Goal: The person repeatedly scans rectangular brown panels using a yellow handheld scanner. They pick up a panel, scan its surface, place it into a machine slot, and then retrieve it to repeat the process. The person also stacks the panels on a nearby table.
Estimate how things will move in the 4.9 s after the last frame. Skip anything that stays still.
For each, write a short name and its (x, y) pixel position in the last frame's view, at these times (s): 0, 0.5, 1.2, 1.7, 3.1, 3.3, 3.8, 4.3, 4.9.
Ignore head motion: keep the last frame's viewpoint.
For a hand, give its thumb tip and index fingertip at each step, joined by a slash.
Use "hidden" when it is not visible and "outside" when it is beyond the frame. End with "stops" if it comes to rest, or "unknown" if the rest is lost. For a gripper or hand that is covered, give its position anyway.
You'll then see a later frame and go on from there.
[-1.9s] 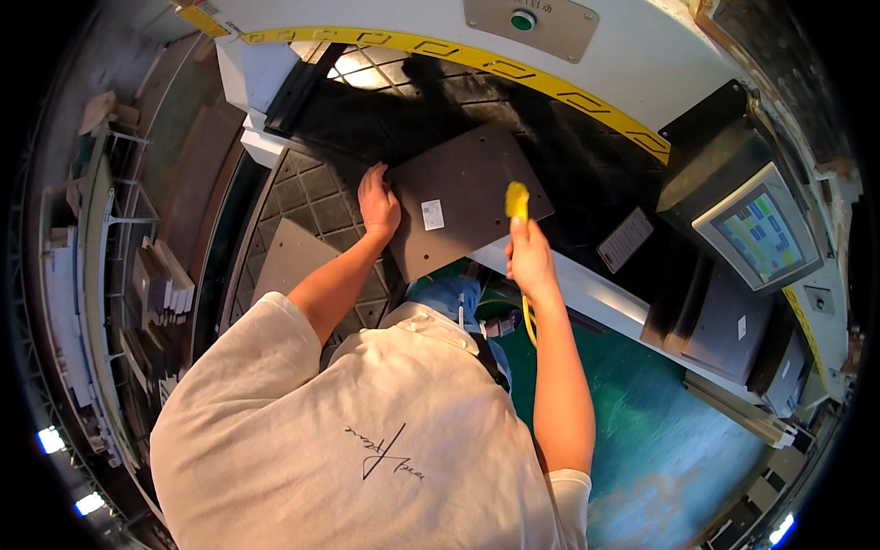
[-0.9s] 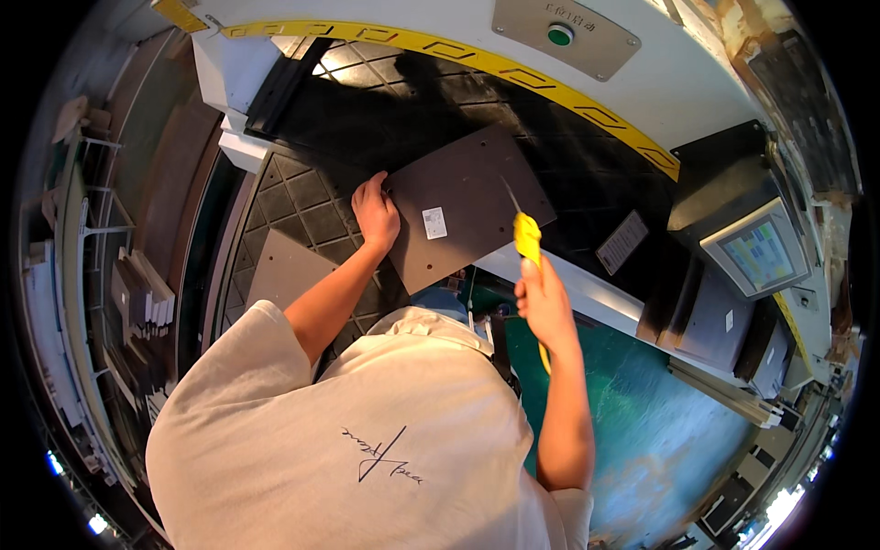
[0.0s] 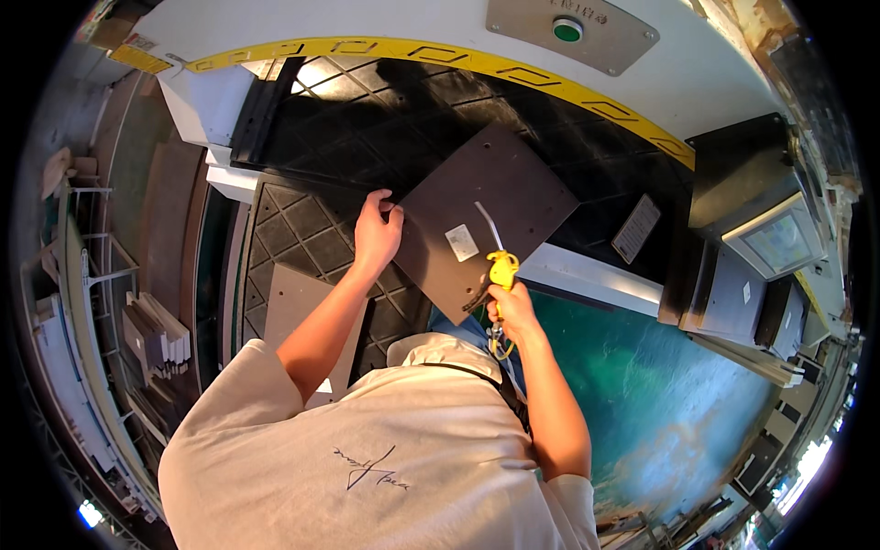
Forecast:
yellow air blow gun: (502, 271) (578, 331) (623, 397) (702, 401) (500, 347) (529, 325) (462, 329) (408, 297) (452, 306)
brown drilled panel with white label: (481, 220) (561, 257) (680, 336) (745, 372) (735, 294) stops
brown drilled panel with white label: (311, 324) (311, 324) (311, 324) (311, 324) (381, 253) (404, 244) (414, 252) stops
left hand: (398, 207)/(388, 193) (491, 252)/(481, 240) (602, 305)/(593, 285) (674, 340)/(667, 339) (374, 240)/(335, 218) (390, 227)/(356, 204) (331, 262)/(330, 246) (319, 276)/(318, 258) (330, 276)/(327, 259)
right hand: (489, 286)/(484, 279) (550, 334)/(560, 326) (603, 388)/(613, 376) (691, 389)/(690, 385) (525, 355)/(492, 363) (534, 346)/(532, 343) (480, 334)/(470, 327) (421, 314)/(412, 295) (466, 324)/(454, 304)

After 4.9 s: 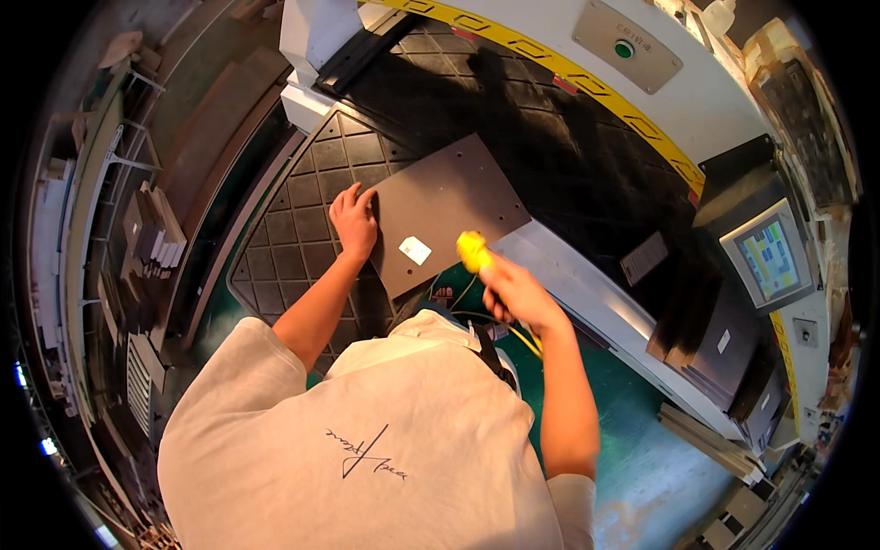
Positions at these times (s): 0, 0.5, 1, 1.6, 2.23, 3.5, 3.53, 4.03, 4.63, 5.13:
yellow air blow gun: (474, 253) (567, 309) (490, 304) (502, 272) (475, 283) hidden hidden hidden hidden hidden
brown drilled panel with white label: (447, 213) (443, 208) (403, 160) (400, 152) (396, 154) (466, 207) (466, 206) (450, 202) (448, 204) (457, 200)
small metal scraper blade: hidden hidden hidden hidden hidden hidden hidden hidden (671, 91) (386, 181)
left hand: (364, 208)/(368, 191) (466, 264)/(484, 218) (409, 145)/(405, 120) (400, 130)/(395, 107) (406, 123)/(401, 109) (497, 246)/(513, 221) (497, 248)/(513, 222) (396, 226)/(388, 208) (374, 254)/(369, 242) (401, 244)/(381, 223)
right hand: (483, 270)/(475, 256) (568, 325)/(562, 309) (511, 323)/(488, 315) (511, 288)/(501, 298) (498, 286)/(491, 296) (687, 154)/(699, 138) (703, 139)/(716, 123) (732, 84)/(745, 74) (676, 107)/(678, 104) (392, 188)/(393, 182)

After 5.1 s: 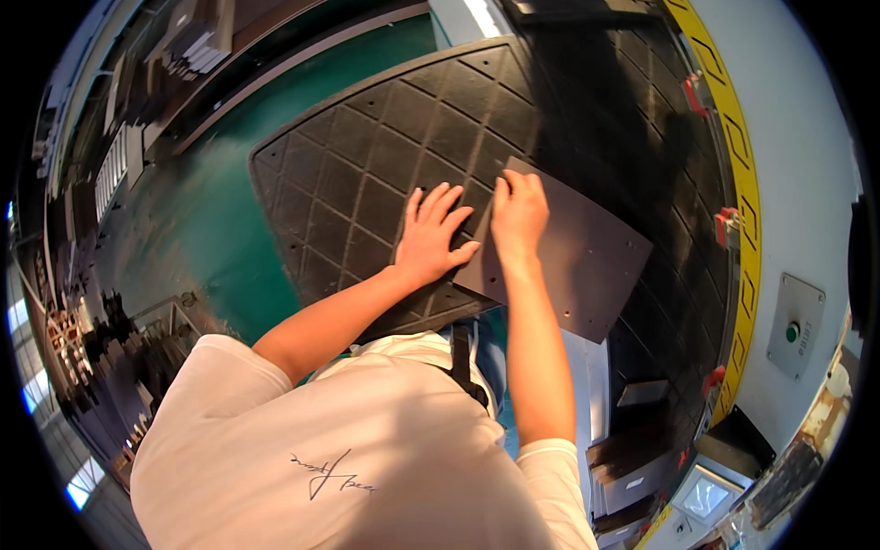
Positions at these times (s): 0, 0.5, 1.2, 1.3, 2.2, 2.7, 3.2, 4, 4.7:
brown drilled panel with white label: (561, 250) (561, 248) (576, 241) (574, 240) (576, 242) (576, 242) (571, 254) (543, 212) (537, 205)
small metal scraper blade: (502, 166) (658, 239) (637, 310) (634, 300) (526, 158) (548, 274) (655, 359) (584, 144) (444, 212)
left hand: (473, 243)/(468, 207) (471, 252)/(479, 216) (495, 256)/(509, 225) (499, 251)/(512, 222) (437, 179)/(444, 172) (548, 263)/(556, 230) (545, 294)/(581, 279) (453, 218)/(442, 185) (434, 158)/(415, 130)
right hand: (505, 181)/(509, 173) (663, 250)/(665, 247) (634, 321)/(638, 317) (631, 310)/(634, 307) (528, 175)/(528, 170) (559, 283)/(562, 281) (658, 358)/(660, 356) (587, 163)/(592, 160) (467, 220)/(466, 216)

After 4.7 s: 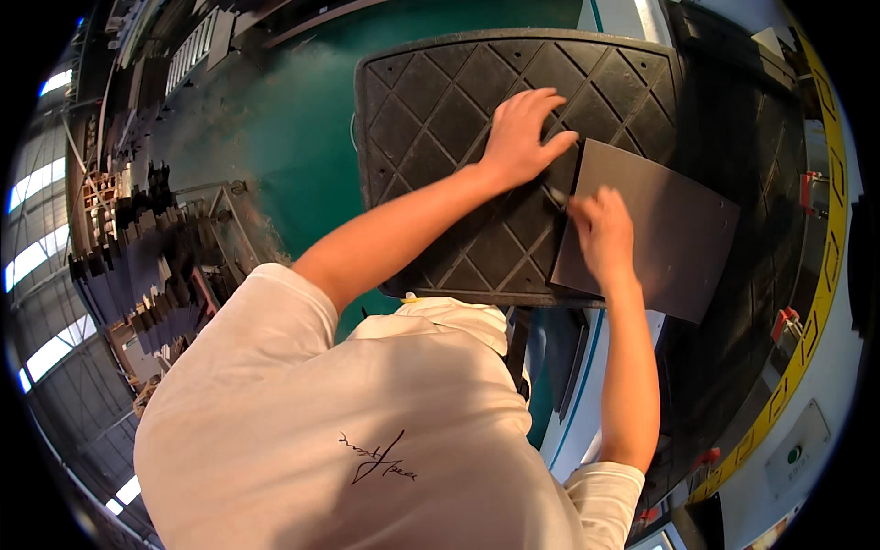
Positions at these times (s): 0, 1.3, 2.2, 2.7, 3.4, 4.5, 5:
brown drilled panel with white label: (646, 231) (646, 237) (641, 242) (637, 259) (633, 261) (630, 253) (630, 253)
small metal scraper blade: (555, 197) (726, 259) (550, 321) (583, 352) (575, 348) hidden hidden
left hand: (569, 140)/(560, 103) (644, 186)/(653, 158) (613, 232)/(639, 198) (586, 271)/(605, 229) (583, 271)/(604, 228) (366, 207)/(368, 189) (402, 287)/(402, 279)
right hand: (575, 214)/(576, 210) (726, 266)/(724, 261) (551, 320)/(559, 305) (587, 358)/(588, 348) (572, 349)/(574, 347) unknown

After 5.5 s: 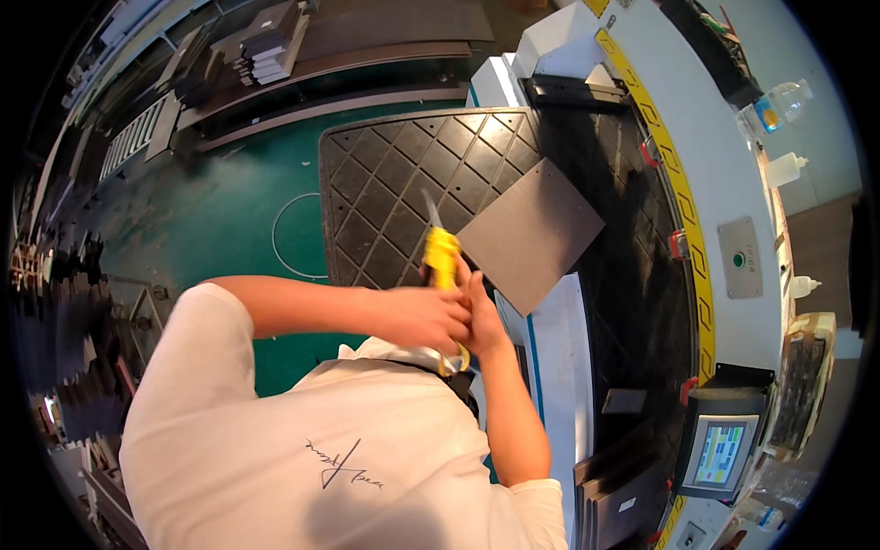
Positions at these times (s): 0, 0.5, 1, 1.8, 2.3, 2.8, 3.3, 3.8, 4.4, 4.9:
yellow air blow gun: (441, 258) (539, 378) (533, 378) (557, 294) (585, 238) (623, 310) (671, 335) (710, 300) (562, 387) (538, 434)
brown drilled panel with white label: (531, 235) (521, 221) (533, 215) (564, 214) (580, 228) (608, 208) (631, 203) (633, 198) (631, 199) (639, 206)
left hand: (433, 343)/(447, 345) (527, 301)/(533, 264) (491, 226)/(529, 188) (578, 190)/(584, 170) (541, 277)/(554, 247) (585, 255)/(599, 227) (622, 238)/(632, 214) (623, 234)/(630, 208) (621, 230)/(627, 202) (610, 381)/(613, 371)
right hand: (478, 273)/(445, 257) (540, 399)/(527, 390) (546, 393)/(530, 375) (555, 310)/(550, 307) (579, 249)/(573, 253) (600, 321)/(603, 307) (637, 334)/(645, 332) (674, 289)/(688, 306) (551, 392)/(543, 394) (506, 444)/(521, 427)

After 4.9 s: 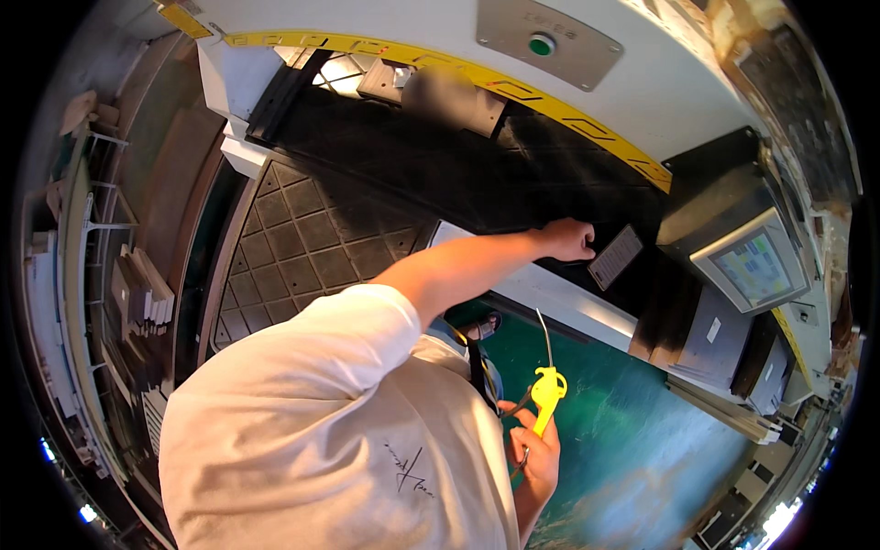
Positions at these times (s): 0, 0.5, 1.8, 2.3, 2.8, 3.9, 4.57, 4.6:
yellow air blow gun: (547, 392) (581, 489) (548, 429) (536, 413) (554, 402) (558, 404) (552, 406) (558, 394)
left hand: (591, 253)/(587, 237) (606, 233)/(589, 230) (604, 228)/(592, 223) (440, 181)/(439, 180) (465, 194)/(454, 161) (465, 230)/(454, 179) stops
right hand: (521, 430)/(528, 398) (548, 504)/(559, 492) (524, 450)/(528, 434) (543, 427)/(522, 416) (551, 415)/(532, 406) (549, 419)/(540, 405) (540, 416)/(539, 404) (536, 410)/(535, 398)

